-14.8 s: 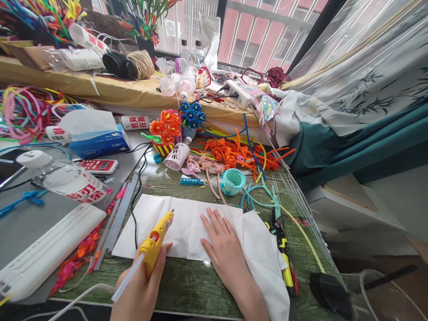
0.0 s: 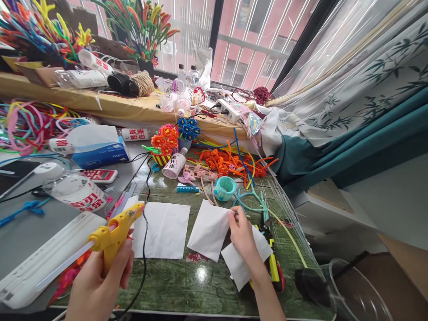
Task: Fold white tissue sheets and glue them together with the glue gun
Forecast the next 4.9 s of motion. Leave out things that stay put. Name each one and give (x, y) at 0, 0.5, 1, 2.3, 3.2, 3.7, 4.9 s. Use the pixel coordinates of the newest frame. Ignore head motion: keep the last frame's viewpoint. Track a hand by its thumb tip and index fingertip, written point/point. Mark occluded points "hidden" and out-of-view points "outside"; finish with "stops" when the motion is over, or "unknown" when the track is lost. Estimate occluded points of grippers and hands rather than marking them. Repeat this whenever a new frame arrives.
yellow hot glue gun: (116, 232) (123, 230) (127, 232) (169, 217) (173, 214) (171, 217) (170, 223)
white tissue sheet: (209, 230) (206, 235) (223, 237) (218, 237) stops
left hand: (133, 244)/(125, 265) (138, 243)/(129, 263) (143, 243)/(133, 261) (178, 225)/(173, 236) (181, 221)/(173, 234) (179, 225)/(170, 238) (178, 232)/(167, 247)
right hand: (232, 212)/(233, 217) (214, 202)/(209, 210) (235, 212)/(238, 218) (199, 233)/(196, 236) stops

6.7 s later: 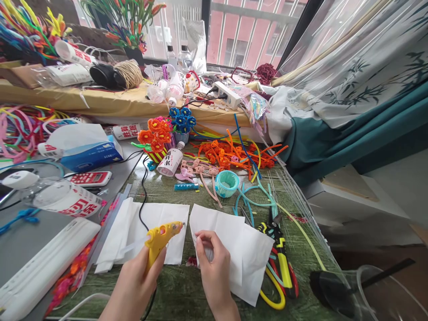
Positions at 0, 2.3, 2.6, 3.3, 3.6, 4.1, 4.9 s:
yellow hot glue gun: (162, 238) hidden (151, 244) stops
white tissue sheet: (217, 241) (218, 246) (215, 247) (208, 245) stops
right hand: (199, 239)/(195, 240) (201, 242)/(196, 244) (196, 246)/(192, 248) (185, 250)/(181, 253) (181, 253)/(178, 258) (183, 253)/(180, 253) (189, 245)/(184, 231)

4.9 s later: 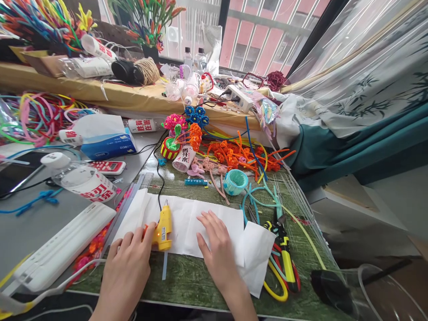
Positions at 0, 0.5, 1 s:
right hand: (200, 234)/(196, 221) (197, 236)/(192, 219) (195, 230)/(193, 208)

